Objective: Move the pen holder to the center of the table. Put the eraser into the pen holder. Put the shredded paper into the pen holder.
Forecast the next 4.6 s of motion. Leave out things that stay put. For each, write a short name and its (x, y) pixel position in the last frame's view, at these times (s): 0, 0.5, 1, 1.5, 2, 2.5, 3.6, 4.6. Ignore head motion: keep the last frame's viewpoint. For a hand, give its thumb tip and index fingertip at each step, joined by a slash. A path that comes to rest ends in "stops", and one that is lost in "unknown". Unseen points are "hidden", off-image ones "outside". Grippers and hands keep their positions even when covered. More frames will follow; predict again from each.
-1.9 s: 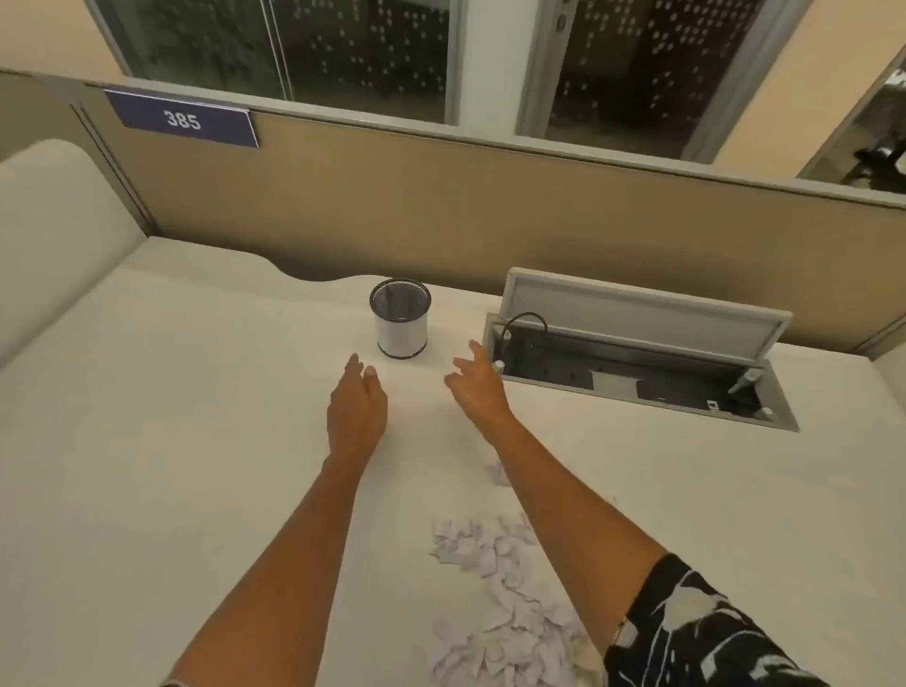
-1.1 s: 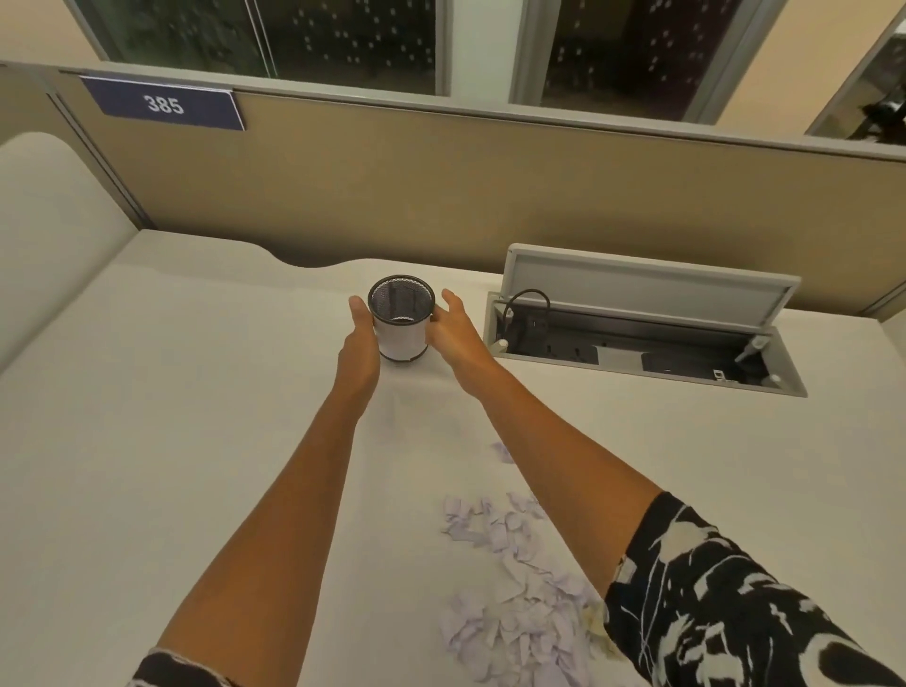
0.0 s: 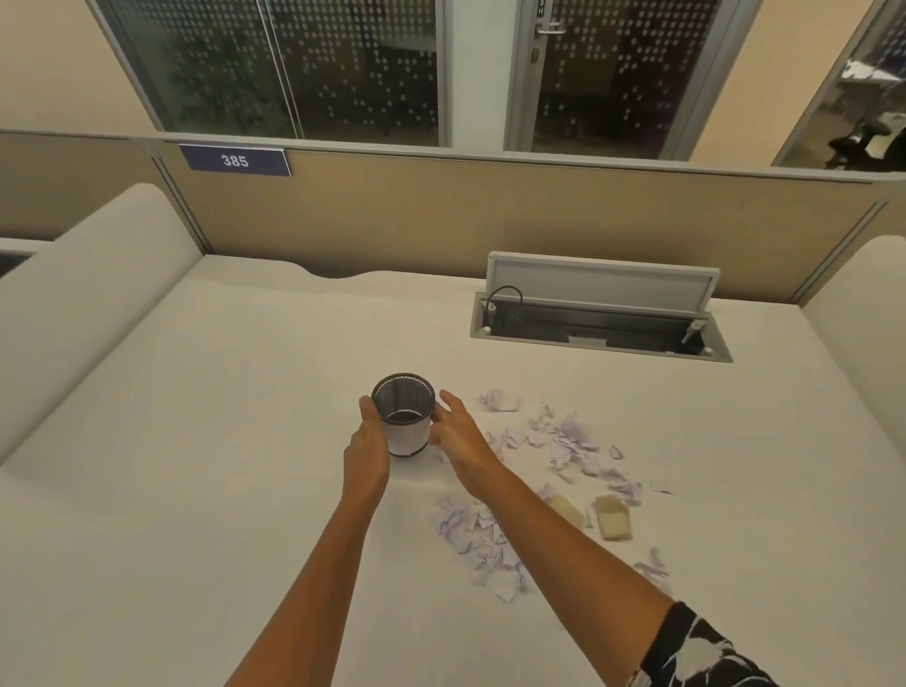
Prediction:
beige eraser: (568, 511) (568, 516) (569, 521) (569, 520) (418, 388) (412, 421) hidden hidden
beige eraser: (612, 517) (612, 517) (610, 511) (597, 517) (569, 507) (527, 465) (411, 424) (411, 424)
left hand: (362, 400)/(383, 411) (385, 416)/(358, 398) (559, 524)/(575, 484) (551, 538)/(571, 507) (408, 404)/(406, 371) (400, 409)/(389, 382) (391, 427)/(386, 403) (491, 419)/(510, 386)
right hand: (433, 439)/(441, 393) (484, 450)/(474, 410) (617, 523)/(609, 491) (600, 536)/(594, 506) (572, 536)/(565, 510) (527, 490)/(522, 465) (467, 427)/(455, 413) (567, 459)/(550, 445)

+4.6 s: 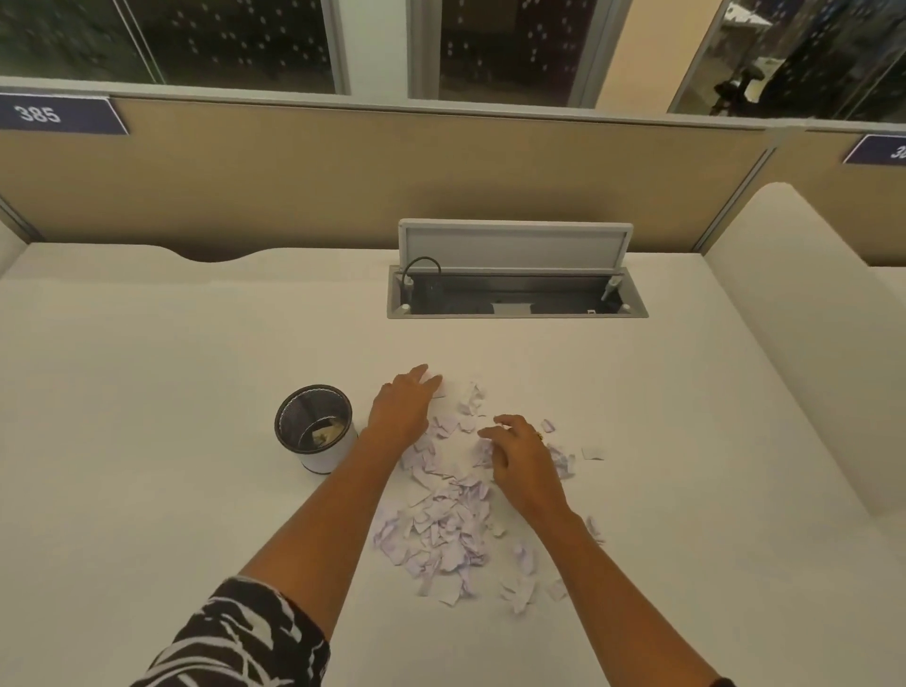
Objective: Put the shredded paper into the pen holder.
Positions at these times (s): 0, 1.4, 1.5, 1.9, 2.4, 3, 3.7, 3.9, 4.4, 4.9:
shredded pale purple paper: (453, 510) (453, 510) (453, 510) (453, 510) (453, 510) (453, 510) (453, 510) (453, 510) (453, 510) (485, 567)
crumpled paper scrap: (433, 387) (329, 414) (322, 413) (323, 429) (313, 432) hidden hidden hidden hidden hidden
left hand: (418, 410)/(436, 370) (311, 436)/(321, 419) (303, 438)/(312, 421) (311, 454)/(315, 428) (318, 471)/(320, 447) (327, 491)/(329, 474) (396, 523)/(378, 493) (426, 543)/(394, 493) (481, 619)/(422, 509) (474, 564)/(441, 505)
right hand: (500, 444)/(483, 431) (464, 479)/(453, 465) (461, 480)/(448, 465) (459, 476)/(445, 458) (377, 440)/(385, 417) (333, 409)/(322, 381) (470, 500)/(456, 476) (498, 527)/(503, 485) (530, 646)/(576, 515) (503, 574)/(496, 503)

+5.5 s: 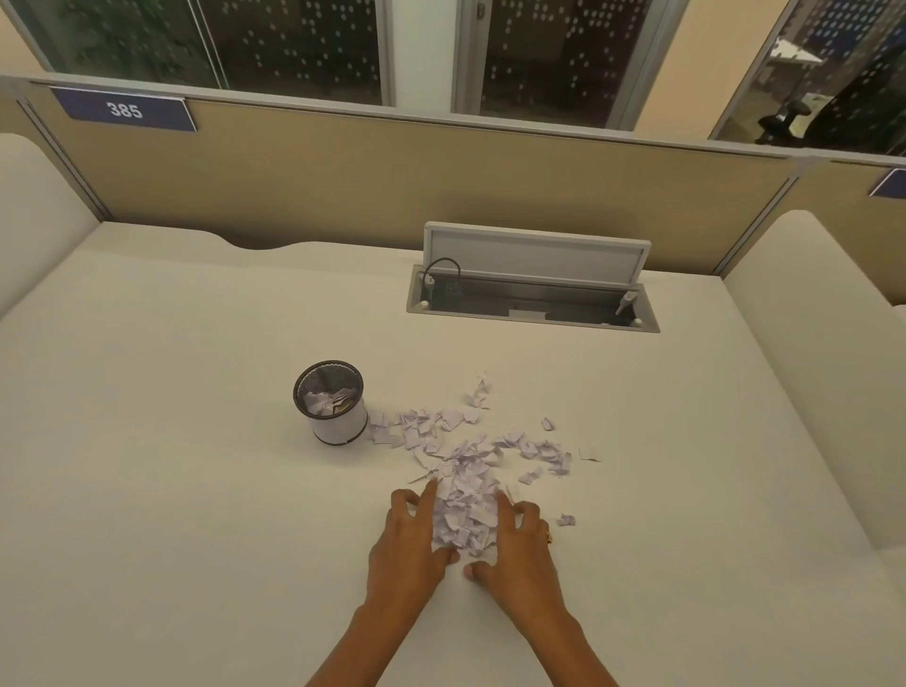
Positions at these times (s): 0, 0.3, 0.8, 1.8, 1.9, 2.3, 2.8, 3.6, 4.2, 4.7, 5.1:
shredded pale purple paper: (466, 506) (455, 507) (436, 487) (313, 372) (315, 378) (425, 467) (433, 466) (434, 474) (430, 476) (380, 438) (303, 382)
left hand: (460, 547)/(433, 475) (449, 520)/(449, 490) (423, 487)/(429, 474) (307, 378)/(311, 372) (309, 382)/(307, 372) (302, 387)/(306, 374) (407, 485)/(384, 440) (427, 495)/(412, 436) (423, 482)/(424, 474) (385, 442)/(383, 435) (325, 388)/(322, 385)
right hand: (462, 560)/(500, 485) (460, 531)/(467, 475) (456, 493)/(447, 465) (322, 364)/(316, 355) (325, 370)/(314, 356) (382, 370)/(361, 360) (425, 438)/(415, 409) (453, 488)/(452, 442) (451, 481)/(441, 465) (428, 435)/(413, 429) (354, 373)/(346, 365)

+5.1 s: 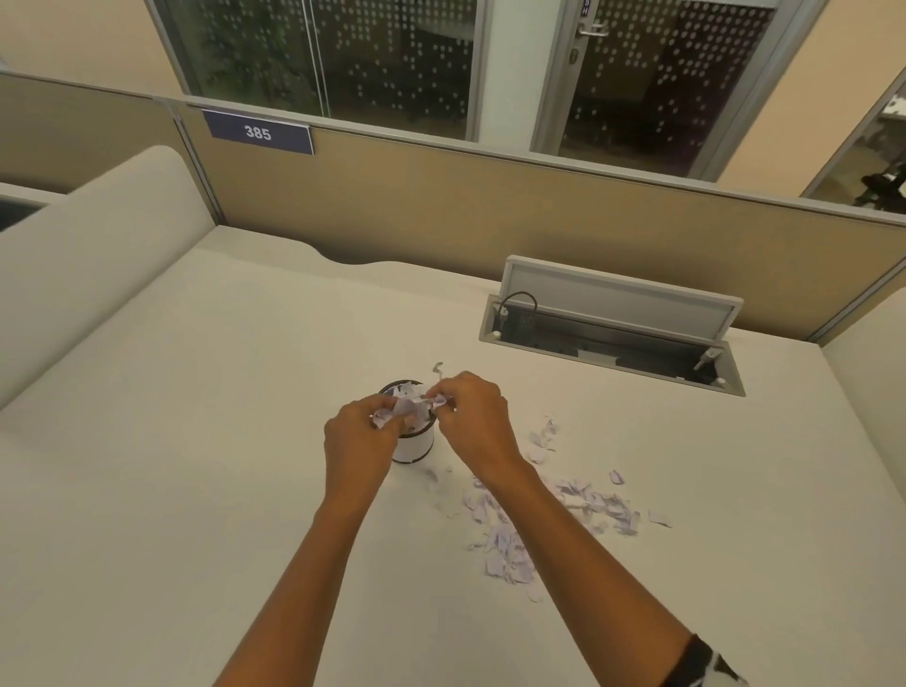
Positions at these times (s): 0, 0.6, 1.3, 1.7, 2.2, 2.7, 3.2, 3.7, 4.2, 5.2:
shredded pale purple paper: (409, 407) (406, 403) (523, 512) (523, 512) (523, 512) (523, 512) (523, 512) (523, 512) (522, 499) (535, 526)
left hand: (408, 408)/(405, 406) (401, 414)/(401, 375) (416, 409)/(398, 349) (391, 411)/(411, 367) (388, 405)/(409, 383) (412, 409)/(425, 408) (415, 413)/(414, 416) (406, 418)/(414, 418) (419, 403)/(424, 406) (472, 508)/(481, 460)
right hand: (438, 398)/(431, 389) (427, 408)/(416, 377) (484, 425)/(470, 408) (493, 458)/(480, 446) (508, 465)/(491, 459) (501, 467)/(487, 464) (496, 471)/(479, 471) (442, 494)/(426, 477) (507, 583)/(494, 559) (529, 589)/(558, 543)

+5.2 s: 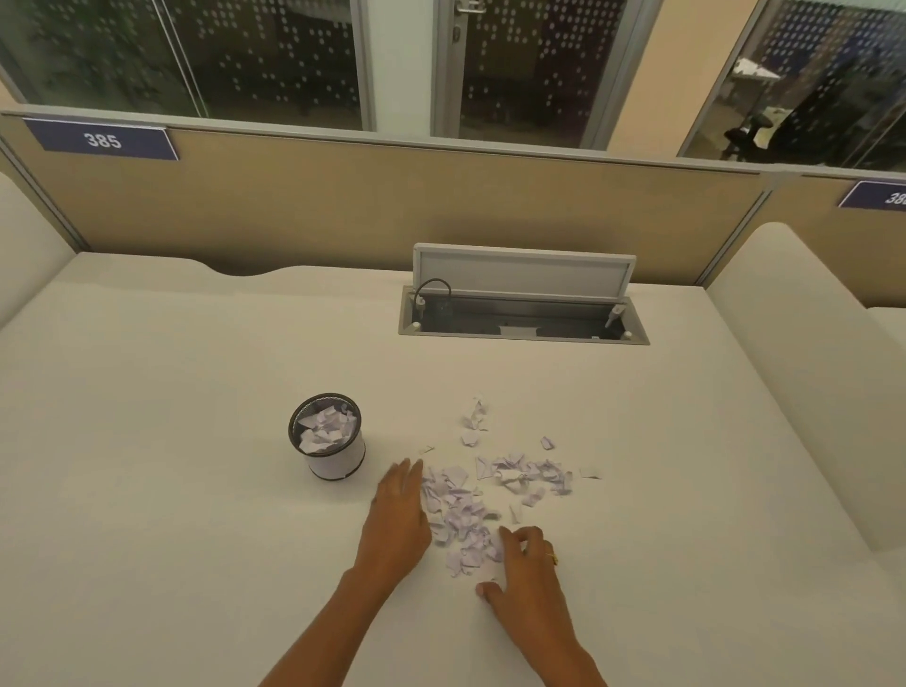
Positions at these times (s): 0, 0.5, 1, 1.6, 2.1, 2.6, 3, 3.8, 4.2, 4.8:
shredded pale purple paper: (466, 513) (465, 529) (457, 524) (448, 501) (346, 428) (309, 425) (490, 486) (490, 486) (490, 486) (474, 492)
left hand: (413, 505)/(415, 456) (465, 549)/(459, 486) (422, 528)/(438, 523) (323, 424)/(330, 413) (304, 438)/(306, 412) (303, 448)/(287, 417) (322, 437)/(320, 406) (339, 425)/(336, 423) (325, 430)/(328, 421) (342, 425)/(330, 416)
right hand: (478, 571)/(500, 519) (468, 556)/(468, 493) (488, 527)/(479, 515) (453, 496)/(444, 486) (375, 431)/(370, 421) (332, 422)/(314, 396) (405, 424)/(381, 418) (416, 506)/(394, 500) (355, 546)/(316, 506) (508, 472)/(484, 454)

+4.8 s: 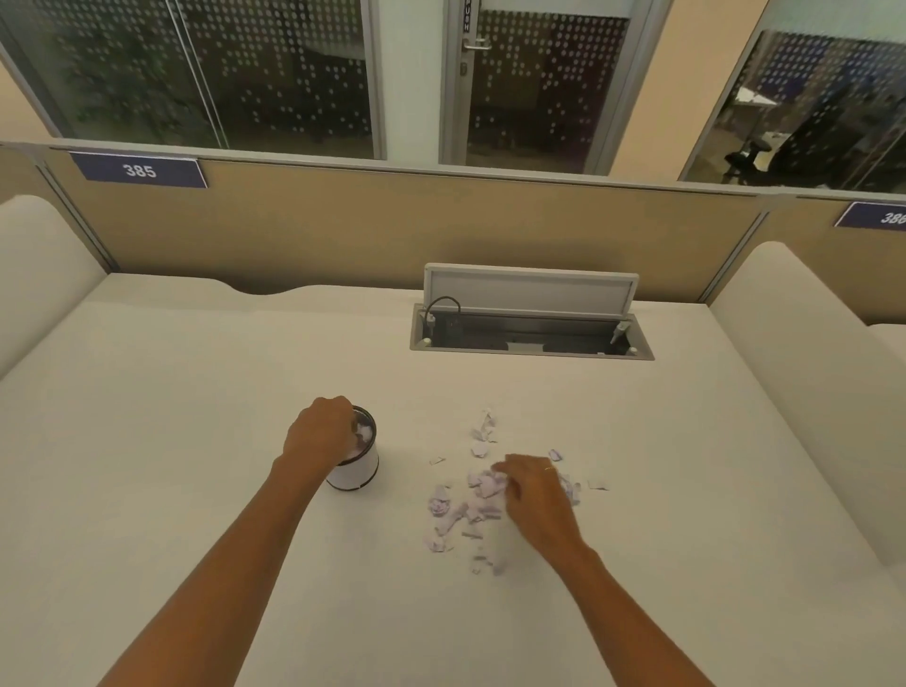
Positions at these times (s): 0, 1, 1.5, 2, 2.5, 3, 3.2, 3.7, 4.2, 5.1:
shredded pale purple paper: (484, 499) (486, 495) (486, 484) (486, 505) (477, 515) (440, 470) (388, 439) (345, 427) (359, 431) (364, 442)
left hand: (358, 434)/(346, 426) (432, 495)/(432, 461) (461, 462)/(461, 414) (453, 498)/(468, 461) (470, 513)/(475, 492) (425, 471)/(432, 468) (376, 448)/(381, 443) (329, 444)/(323, 414) (353, 431)/(359, 429) (347, 441)/(351, 431)
right hand: (517, 481)/(494, 464) (549, 468)/(548, 434) (495, 441)/(483, 405) (520, 487)/(505, 453) (494, 520)/(483, 488) (451, 468)/(444, 460) (397, 439)/(392, 428) (352, 440)/(339, 404) (439, 433)/(416, 421) (424, 527)/(412, 516)

